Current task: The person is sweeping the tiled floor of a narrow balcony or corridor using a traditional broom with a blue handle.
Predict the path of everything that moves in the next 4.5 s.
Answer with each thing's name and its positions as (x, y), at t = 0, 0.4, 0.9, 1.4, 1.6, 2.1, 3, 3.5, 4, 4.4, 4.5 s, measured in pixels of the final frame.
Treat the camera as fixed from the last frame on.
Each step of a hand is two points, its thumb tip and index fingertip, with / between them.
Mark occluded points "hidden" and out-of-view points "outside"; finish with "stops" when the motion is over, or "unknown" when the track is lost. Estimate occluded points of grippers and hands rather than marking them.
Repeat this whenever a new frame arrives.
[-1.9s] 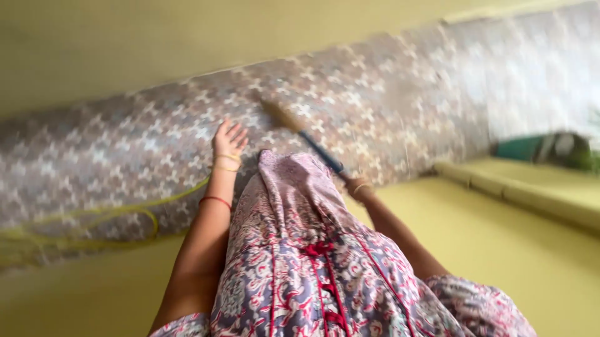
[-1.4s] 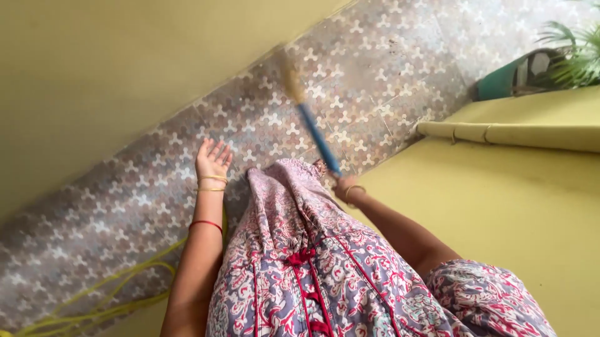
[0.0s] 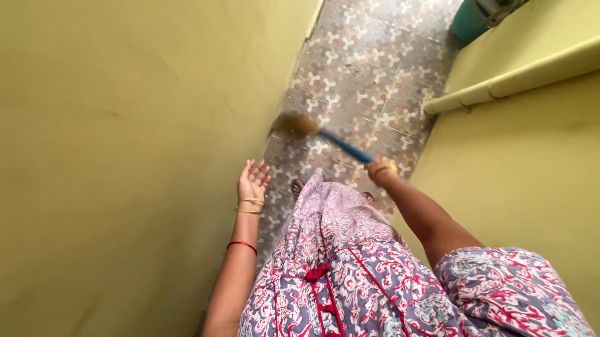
grass broom with blue handle: (324, 134) (315, 85) (353, 73) (393, 137) (401, 91) (378, 108) (364, 123) (421, 81) (363, 109) (408, 29) (408, 23)
left hand: (246, 162)/(253, 159) (234, 133)/(241, 134) (256, 115)/(262, 117) (287, 105)/(291, 108) (291, 114)/(294, 117) (289, 120)/(293, 121) (300, 118)/(301, 120) (328, 91)/(327, 95) (367, 46)/(364, 54) (341, 3)/(342, 16) outside/(339, 6)
right hand: (372, 171)/(370, 168) (344, 147)/(340, 146) (361, 137)/(360, 139) (456, 178)/(447, 178) (448, 135)/(447, 139) (441, 170)/(430, 166) (422, 174)/(416, 173) (446, 131)/(445, 132) (408, 143)/(415, 146) (415, 90)/(414, 91) (418, 91)/(418, 95)

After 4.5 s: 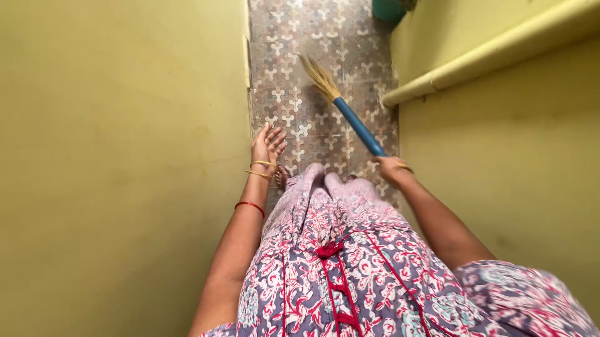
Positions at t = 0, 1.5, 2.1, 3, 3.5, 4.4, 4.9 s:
grass broom with blue handle: (339, 103) (390, 169) (369, 58) outside outside (362, 1) outside
left hand: (266, 125)/(272, 125) (280, 50)/(286, 59) (274, 10)/(279, 21) outside outside outside outside
right hand: (376, 162)/(377, 161) (367, 192)/(366, 189) (358, 123)/(359, 116) (342, 35)/(340, 34) (347, 21)/(346, 22) outside outside/(420, 1)

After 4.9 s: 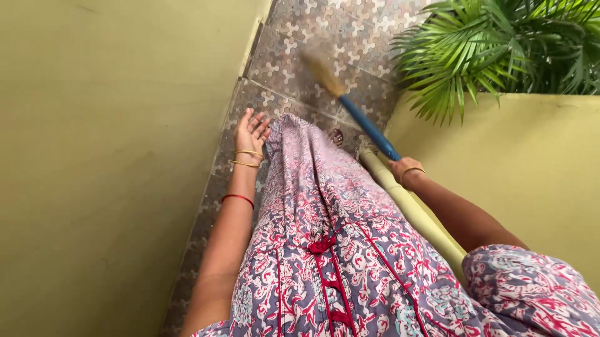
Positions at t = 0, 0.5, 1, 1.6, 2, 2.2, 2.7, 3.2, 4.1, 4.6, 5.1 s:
grass broom with blue handle: (344, 100) (351, 90) (378, 91) (352, 76) (306, 92) (300, 71) (293, 27) (290, 26) (357, 115) (317, 25) (362, 71)
left hand: (246, 111)/(252, 109) (251, 109)/(256, 109) (258, 107)/(262, 106) (258, 113)/(262, 113) (248, 98)/(252, 99) (228, 87)/(233, 88) (196, 57)/(203, 61) (192, 24)/(199, 32) (212, 11)/(221, 17) (218, 0)/(227, 9) outside
right hand: (393, 165)/(392, 164) (381, 148)/(384, 153) (407, 144)/(410, 146) (383, 143)/(381, 140) (352, 130)/(352, 127) (328, 128)/(330, 129) (306, 103)/(308, 103) (299, 101)/(303, 101) (340, 142)/(340, 150) (316, 113)/(316, 103) (346, 100)/(348, 95)

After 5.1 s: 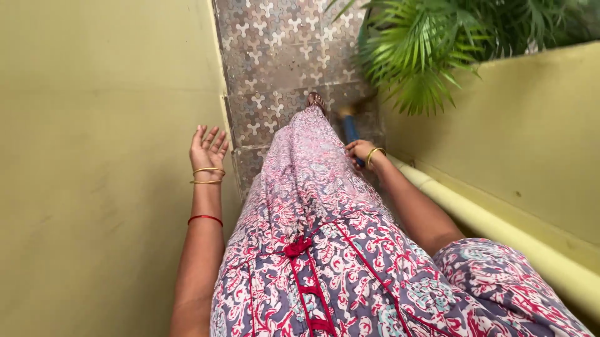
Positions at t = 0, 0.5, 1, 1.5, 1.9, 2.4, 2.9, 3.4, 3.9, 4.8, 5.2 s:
grass broom with blue handle: (348, 120) (375, 57) (339, 39) (305, 22) (346, 37) outside (290, 20) (286, 63) (293, 40) (325, 48) (324, 20)
left hand: (197, 126)/(205, 123) (234, 52)/(238, 54) (230, 75)/(233, 80) (236, 62)/(239, 67) (232, 63)/(237, 66) (232, 64)/(236, 69) (235, 66)/(239, 71) (210, 96)/(215, 97) (202, 114)/(209, 113) (245, 90)/(247, 91) (253, 88)/(255, 90)
right hand: (347, 151)/(347, 145) (368, 84)/(368, 79) (349, 52)/(349, 52) (334, 71)/(331, 66) (348, 58)/(346, 62) (355, 64)/(353, 59) (329, 55)/(328, 50) (353, 71)/(364, 69) (355, 83)/(355, 84) (394, 53)/(390, 53) (405, 37)/(401, 33)

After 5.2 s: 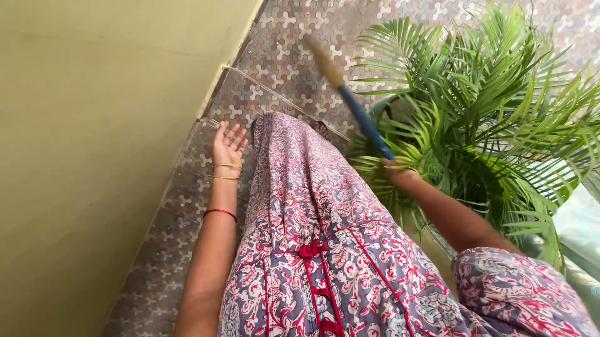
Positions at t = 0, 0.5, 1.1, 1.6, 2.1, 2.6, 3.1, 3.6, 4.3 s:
grass broom with blue handle: (343, 91) (367, 84) (327, 101) (251, 67) (297, 77) (353, 48) (271, 61) outside outside
left hand: (221, 124)/(226, 120) (225, 120)/(230, 116) (202, 151)/(208, 146) (198, 167)/(205, 164) (209, 141)/(215, 139) (196, 94)/(204, 93) (180, 34)/(188, 39) outside outside
right hand: (393, 158)/(392, 153) (393, 167)/(394, 165) (348, 110)/(348, 106) (304, 97)/(306, 94) (336, 154)/(335, 146) (359, 108)/(361, 111) (317, 106)/(318, 106) (320, 83)/(320, 80) (360, 53)/(354, 50)

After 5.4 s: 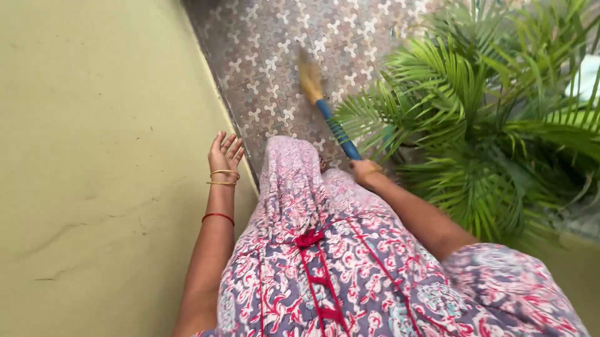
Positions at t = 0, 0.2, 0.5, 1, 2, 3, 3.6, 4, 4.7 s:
grass broom with blue handle: (322, 105) (311, 149) (347, 131) (353, 179) (350, 155) (389, 56) (386, 71) (385, 81) (368, 125)
left hand: (218, 135)/(223, 134) (207, 135)/(215, 135) (211, 129)/(219, 129) (214, 124)/(223, 125) (207, 92)/(214, 95) (267, 54)/(269, 63) (255, 109)/(258, 110) (259, 174)/(263, 171) (261, 193)/(264, 189)
right hand: (354, 172)/(351, 168) (375, 195)/(370, 193) (388, 175)/(390, 179) (358, 221)/(357, 218) (333, 175)/(333, 169) (369, 70)/(370, 69) (393, 108)/(391, 108) (403, 152)/(402, 147) (428, 130)/(431, 130)

